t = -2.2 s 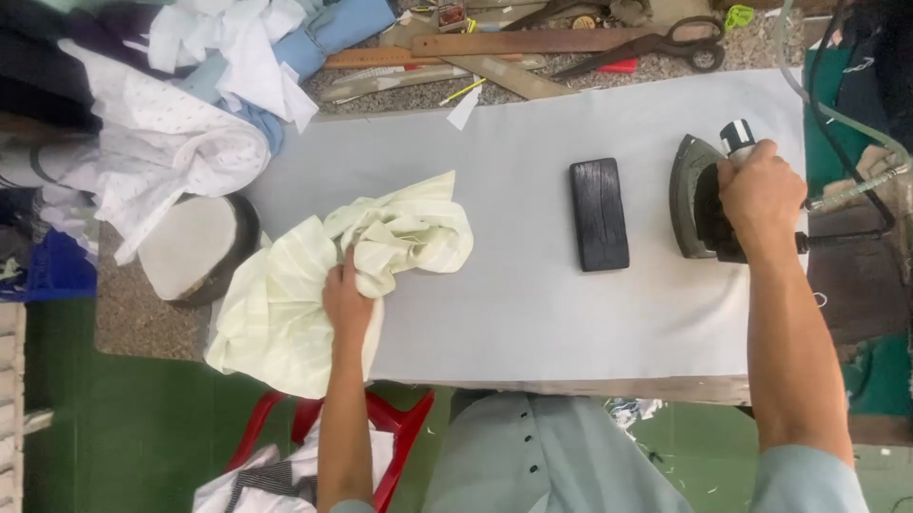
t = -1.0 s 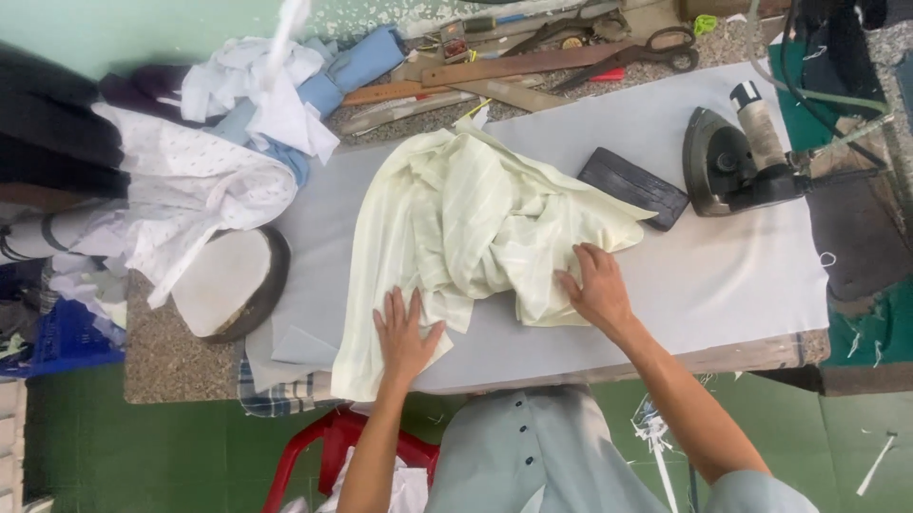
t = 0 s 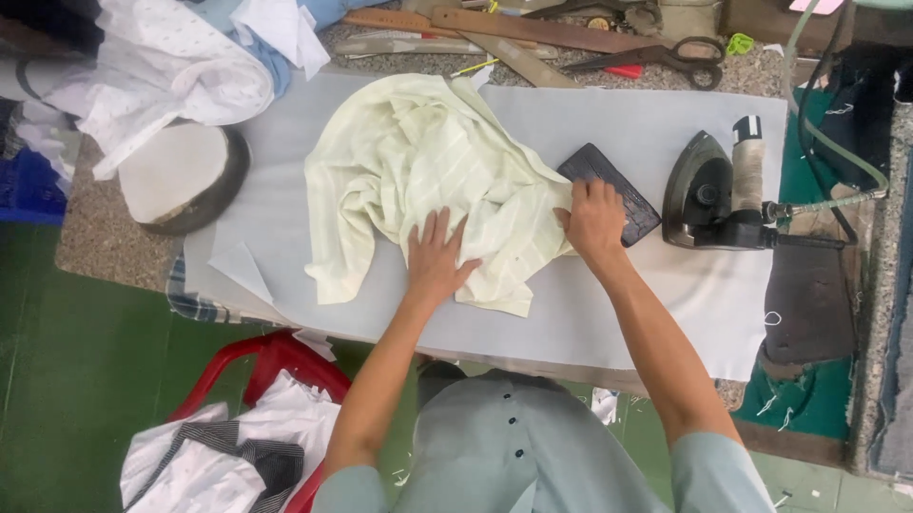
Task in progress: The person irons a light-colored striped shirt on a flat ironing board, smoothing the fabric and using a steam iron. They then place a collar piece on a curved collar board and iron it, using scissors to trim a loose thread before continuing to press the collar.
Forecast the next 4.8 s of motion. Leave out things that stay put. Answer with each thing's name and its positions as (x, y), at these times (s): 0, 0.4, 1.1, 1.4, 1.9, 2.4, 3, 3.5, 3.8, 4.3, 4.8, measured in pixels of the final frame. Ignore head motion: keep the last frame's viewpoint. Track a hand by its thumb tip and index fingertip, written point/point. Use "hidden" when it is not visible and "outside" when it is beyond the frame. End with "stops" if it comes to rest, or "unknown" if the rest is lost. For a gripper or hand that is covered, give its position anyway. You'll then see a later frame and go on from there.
pale green striped shirt: (432, 192) (416, 214) (264, 144) (410, 170) (511, 208) (429, 220) (390, 224) (477, 251) (483, 262) (451, 308) (335, 26)
steam iron: (718, 192) (718, 192) (726, 170) stops
black rectangular weight block: (611, 194) (611, 194) (611, 194) (611, 194) (608, 195) (606, 196) (630, 183) stops
left hand: (480, 262)/(465, 219) (524, 292)/(501, 228) (55, 105)/(20, 65) (530, 177)/(529, 200) (244, 288)/(221, 301) (373, 239)/(378, 226) (289, 186)/(289, 204) (357, 245)/(354, 253) (368, 287)/(372, 282) (282, 389)/(273, 389) (14, 57)/(28, 25)
right hand: (563, 211)/(579, 185) (539, 227)/(537, 226) (720, 197)/(734, 160) (498, 276)/(581, 187) (650, 173)/(708, 161) (561, 217)/(586, 191) (547, 213)/(535, 175) (609, 261)/(601, 247) (567, 333)/(573, 313) (514, 273)/(516, 262) (712, 46)/outside

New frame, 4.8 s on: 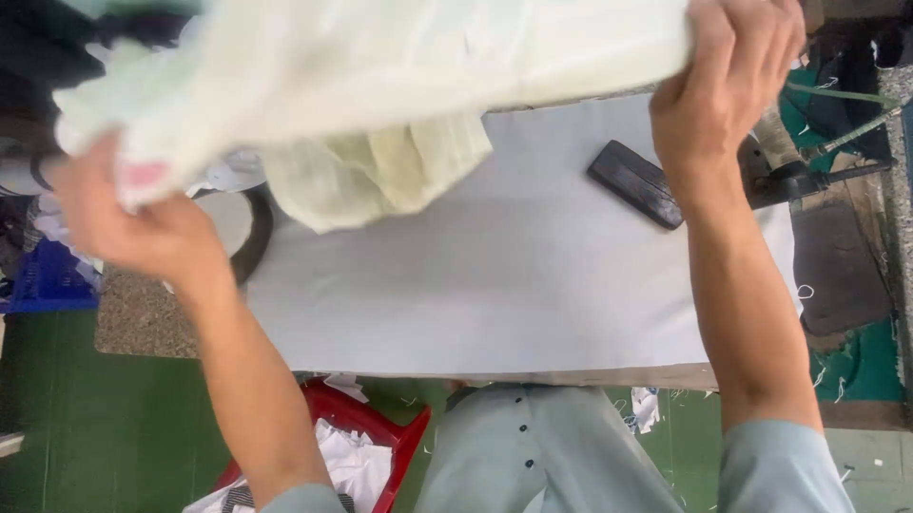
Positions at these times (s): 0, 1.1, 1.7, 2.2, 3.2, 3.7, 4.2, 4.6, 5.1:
pale green striped shirt: (385, 86) (435, 218) (405, 459) (404, 260) (406, 253) (403, 267) (528, 381) (273, 243) (413, 247)
steam iron: (770, 168) (770, 168) (770, 168) (749, 134) stops
left hand: (108, 160)/(120, 129) (406, 254)/(421, 246) (402, 290)/(369, 236) (394, 222)/(350, 203) (618, 282)/(617, 269) (507, 337)/(475, 319) outside outside (425, 452)/(420, 437)
right hand: (734, 50)/(696, 5) (629, 224)/(654, 202) (556, 349)/(499, 319) (726, 134)/(741, 108) (626, 213)/(631, 201) (602, 207)/(608, 206) unknown

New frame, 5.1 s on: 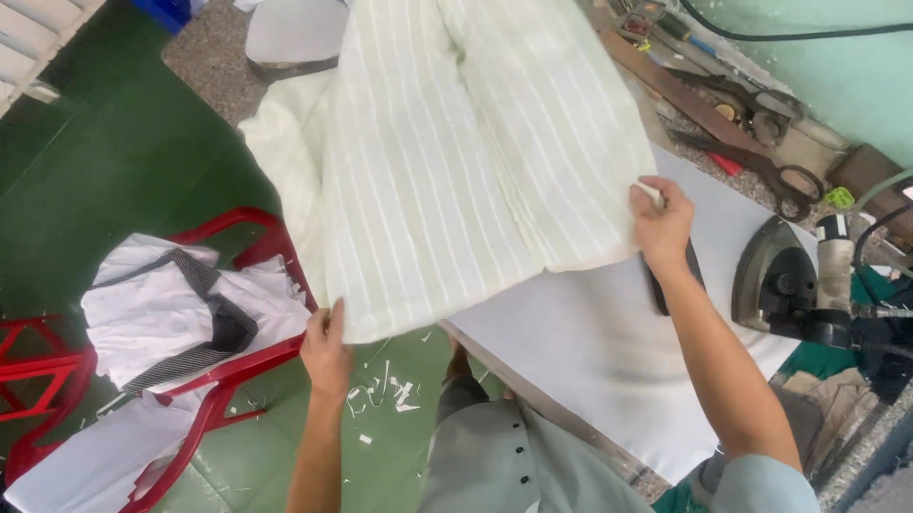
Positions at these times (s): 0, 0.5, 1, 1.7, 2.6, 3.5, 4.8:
pale green striped shirt: (449, 157) (444, 195) (458, 181) (478, 186) (477, 197) (475, 231) (485, 225)
left hand: (334, 318)/(339, 303) (343, 362)/(355, 344) (429, 327)/(428, 300) (475, 254)/(457, 220) (503, 364)/(487, 354) (424, 372)/(424, 377) (519, 382)/(505, 368)
right hand: (637, 191)/(644, 182) (632, 280)/(626, 268) (546, 271)/(552, 244) (569, 221)/(583, 198) (632, 301)/(637, 302) (518, 365)/(529, 333) (555, 372)/(555, 340)

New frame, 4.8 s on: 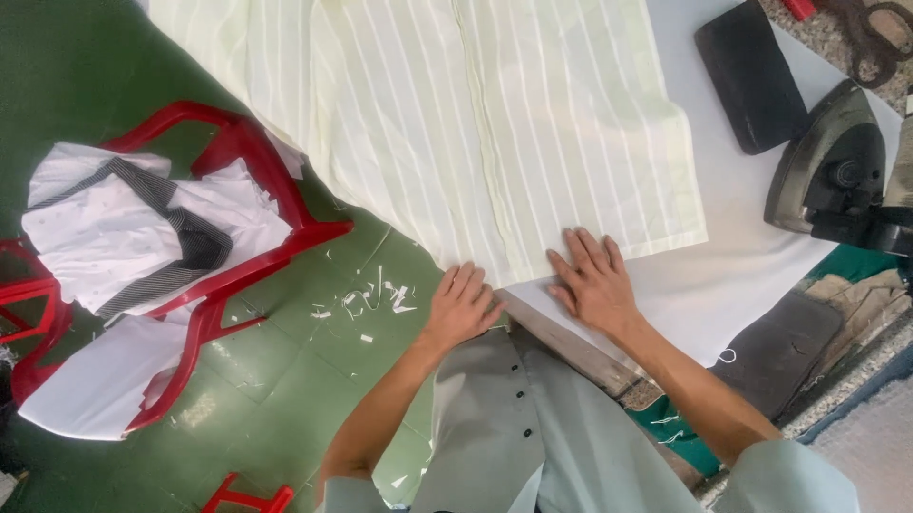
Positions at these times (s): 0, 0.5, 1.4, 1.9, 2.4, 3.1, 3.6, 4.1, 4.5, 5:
pale green striped shirt: (456, 107) (450, 97) (452, 73) (440, 65) (444, 64) (431, 55) (447, 47) (443, 57) (443, 52) (414, 52)
steam iron: (842, 171) (842, 171) (855, 172) (847, 195) (543, 292) (500, 180) (510, 182) (496, 178) (471, 79) (487, 74)
black rectangular weight block: (750, 77) (760, 60) (630, 216) stops
left hand: (505, 300)/(489, 285) (520, 307)/(499, 282) (534, 316)/(529, 264) (492, 304)/(504, 269) (478, 216)/(500, 179) (379, 101)/(373, 55) (458, 122)/(472, 83) (440, 53)/(454, 20) (425, 32)/outside (504, 284)/(507, 232)
right hand: (547, 287)/(548, 252) (716, 85)/(768, 27) (836, 219)/outside (899, 161)/(893, 176) (525, 283)/(557, 284) (475, 159)/(509, 152) (506, 252)/(513, 168) (468, 140)/(501, 149) (437, 19)/(464, 35) (449, 14)/(479, 21)

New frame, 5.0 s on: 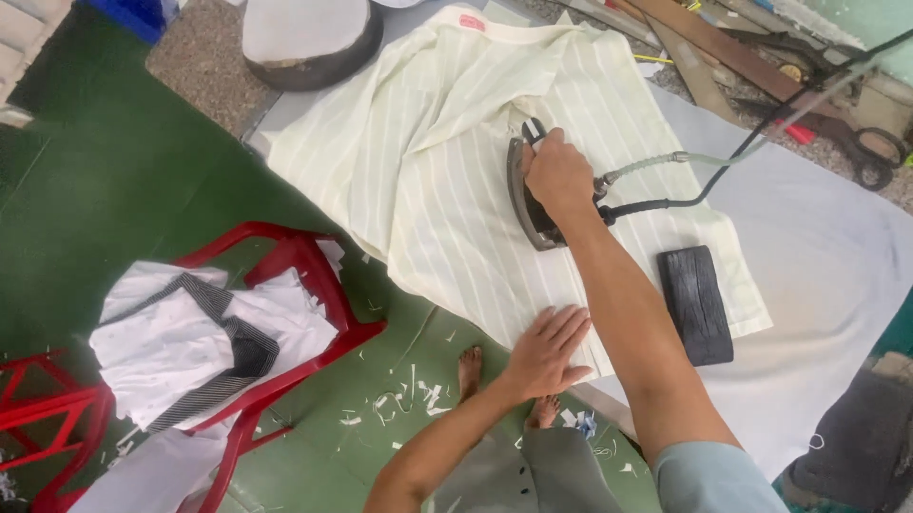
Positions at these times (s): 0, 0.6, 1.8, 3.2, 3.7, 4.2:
pale green striped shirt: (499, 178) (490, 176) (487, 167) (534, 173) (533, 177) (544, 173)
steam iron: (546, 190) (543, 196) (541, 189) (599, 274) (643, 359) (776, 444)
left hand: (593, 370)/(590, 321) (590, 369)/(587, 318) (591, 369)/(589, 317) (535, 232)/(543, 198) (537, 233)/(547, 194) (615, 310)/(629, 269)
right hand: (527, 150)/(550, 153) (529, 153)/(551, 160) (529, 149)/(551, 151) (561, 247)/(582, 258) (604, 347)/(631, 358) (750, 421)/(781, 431)

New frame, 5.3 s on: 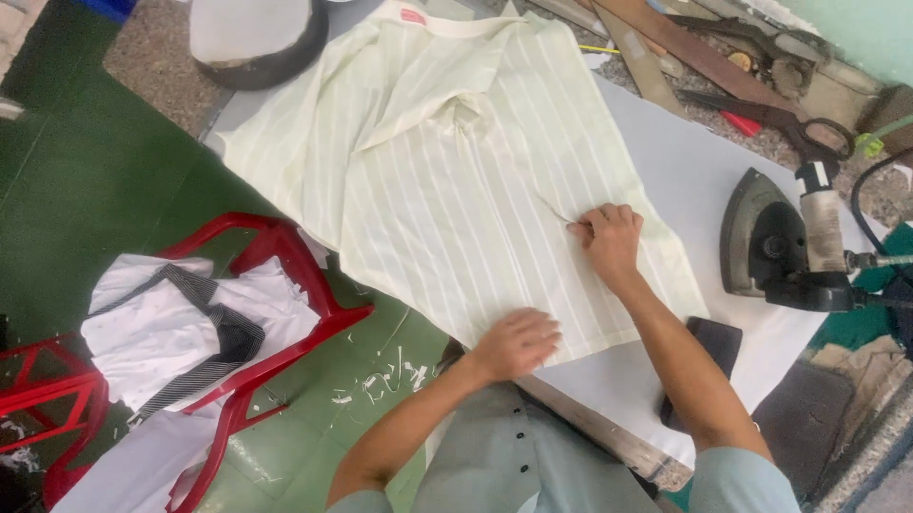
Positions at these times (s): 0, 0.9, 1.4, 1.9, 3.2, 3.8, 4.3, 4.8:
pale green striped shirt: (471, 178) (456, 135) (533, 213) outside (520, 145) stops
left hand: (557, 351)/(561, 342) (492, 276)/(448, 233) (322, 276)/(331, 249) (151, 73)/(127, 34) (427, 361)/(426, 345) (455, 176)/(443, 147) (425, 175)/(395, 147) (525, 305)/(517, 260)
right hand: (567, 235)/(585, 213) (527, 262)/(516, 241) (746, 216)/(714, 206) unknown

